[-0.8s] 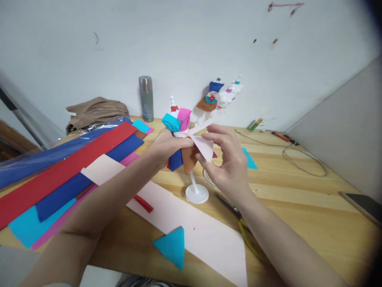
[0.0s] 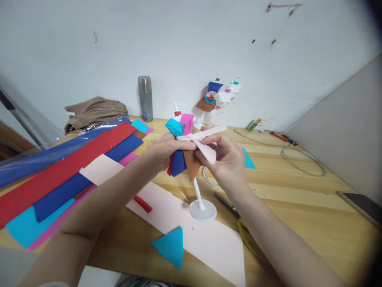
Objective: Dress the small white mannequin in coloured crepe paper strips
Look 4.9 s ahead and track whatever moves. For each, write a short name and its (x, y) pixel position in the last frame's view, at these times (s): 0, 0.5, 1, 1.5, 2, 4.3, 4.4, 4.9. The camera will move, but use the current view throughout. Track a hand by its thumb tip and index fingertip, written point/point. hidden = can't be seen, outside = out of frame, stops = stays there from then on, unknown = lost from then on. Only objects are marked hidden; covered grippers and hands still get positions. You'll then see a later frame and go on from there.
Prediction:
folded pale pink crepe paper triangle: (207, 151) (204, 153) (201, 149) (200, 148) (196, 148) (195, 158) stops
narrow white strip: (205, 133) (206, 132) (207, 131) (206, 128) (201, 129) (204, 145) stops
right hand: (192, 149)/(201, 147) (199, 151)/(197, 153) (200, 151)/(194, 152) (200, 151)/(196, 155) (199, 153)/(194, 154) (217, 135)/(210, 143) (219, 133)/(210, 139) (221, 134)/(207, 147)

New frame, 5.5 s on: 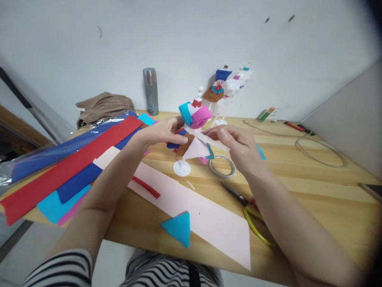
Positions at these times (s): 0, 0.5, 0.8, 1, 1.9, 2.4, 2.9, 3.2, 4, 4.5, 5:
turquoise crepe paper triangle: (179, 228) (179, 228) (178, 233) (178, 228) (211, 139) (215, 145) (225, 139) (224, 135) (241, 131) (237, 147) (229, 140)
left hand: (190, 145)/(191, 133) (164, 101)/(168, 104) (134, 74)/(135, 83) (138, 88)/(151, 95) (210, 147)/(202, 151) (225, 155)/(211, 148) (222, 157)/(211, 156) (218, 154)/(197, 157) (179, 130)/(176, 122) (197, 147)/(213, 131) (194, 138)/(195, 139)
right hand: (211, 127)/(203, 138) (202, 233)/(197, 239) (190, 218)/(182, 224) (185, 219)/(187, 225) (214, 156)/(219, 145) (218, 146)/(221, 140) (232, 137)/(235, 146) (222, 145)/(234, 147) (249, 131)/(253, 134) (236, 140)/(241, 129) (242, 150)/(236, 138)

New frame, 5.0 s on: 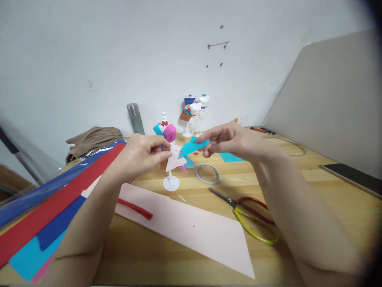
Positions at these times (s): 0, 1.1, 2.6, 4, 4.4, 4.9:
narrow white strip: (176, 148) (182, 149) hidden (186, 150) (186, 150) hidden
turquoise crepe paper triangle: (192, 147) (198, 155) (189, 150) (209, 164) stops
turquoise crepe paper square: (230, 156) (230, 156) hidden (227, 151) (226, 150) (208, 160)
left hand: (168, 151)/(171, 152) (171, 149)/(174, 152) (188, 154)/(181, 156) (160, 138)/(150, 156) (159, 150)/(149, 166) (194, 166)/(190, 138)
right hand: (203, 153)/(199, 145) (194, 148)/(201, 150) (185, 135)/(197, 147) (222, 153)/(226, 151) (226, 149)/(229, 149) (218, 152)/(220, 152)

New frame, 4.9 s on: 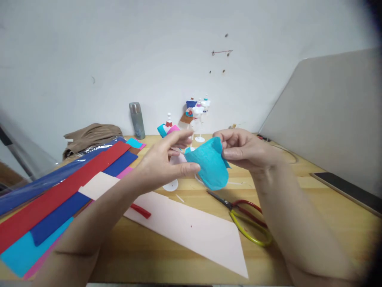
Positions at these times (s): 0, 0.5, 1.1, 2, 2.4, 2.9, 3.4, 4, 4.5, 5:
turquoise crepe paper square: (209, 162) (193, 143) (192, 146) (185, 155) (188, 157) (188, 157) (188, 160) (187, 156) (186, 145) (183, 148)
left hand: (198, 167)/(194, 140) (190, 144)/(178, 146) (179, 137)/(181, 136) (190, 137)/(168, 152) (188, 139)/(168, 158) (199, 150)/(177, 156) (186, 147)/(175, 158) (194, 152)/(180, 148) (185, 143)/(178, 144) (181, 142)/(168, 147)
right hand: (223, 155)/(223, 155) (195, 145)/(199, 143) (202, 140)/(200, 138) (198, 149)/(191, 146) (186, 146)/(198, 154) (192, 139)/(207, 157) (189, 145)/(202, 158) (187, 147)/(196, 157) (189, 142)/(199, 153) (195, 150)/(191, 129)

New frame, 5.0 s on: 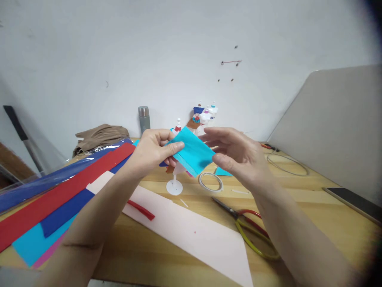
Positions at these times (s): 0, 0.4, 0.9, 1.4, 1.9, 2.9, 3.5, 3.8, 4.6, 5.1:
turquoise crepe paper square: (193, 151) (195, 157) (194, 153) (209, 141) (201, 154) (193, 157) (196, 161) (196, 158) (194, 155) (194, 160)
left hand: (192, 146)/(178, 150) (202, 151)/(183, 158) (192, 157)/(189, 159) (198, 158)/(188, 165) (201, 152)/(198, 148) (189, 143)/(190, 143) (191, 145)/(196, 143) (203, 150)/(195, 153) (198, 146)/(190, 149) (196, 153)/(188, 154)
right hand: (205, 155)/(202, 134) (197, 150)/(207, 163) (215, 145)/(200, 146) (214, 141)/(222, 148) (205, 148)/(210, 151) (209, 157)/(208, 159) (198, 152)/(207, 160) (200, 148)/(207, 159) (202, 163)/(197, 161) (201, 153)/(198, 146)

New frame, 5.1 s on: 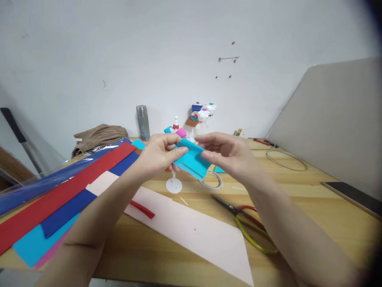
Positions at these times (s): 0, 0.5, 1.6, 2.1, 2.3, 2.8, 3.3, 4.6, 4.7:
turquoise crepe paper square: (192, 158) (196, 150) (197, 159) (197, 165) (198, 166) (197, 159) (198, 155) (207, 156) (207, 155)
left hand: (194, 151)/(186, 152) (192, 144)/(187, 144) (174, 147)/(180, 150) (195, 158)/(186, 170) (194, 159)/(187, 168) (186, 151)/(181, 159) (186, 146)/(177, 155) (167, 137)/(160, 149) (170, 139)/(161, 152)
right hand: (199, 150)/(196, 144) (205, 145)/(205, 142) (199, 150)/(210, 159) (197, 157)/(203, 163) (195, 157)/(202, 162) (199, 151)/(207, 158) (201, 148)/(207, 156) (199, 148)/(210, 151) (197, 149)/(210, 152)

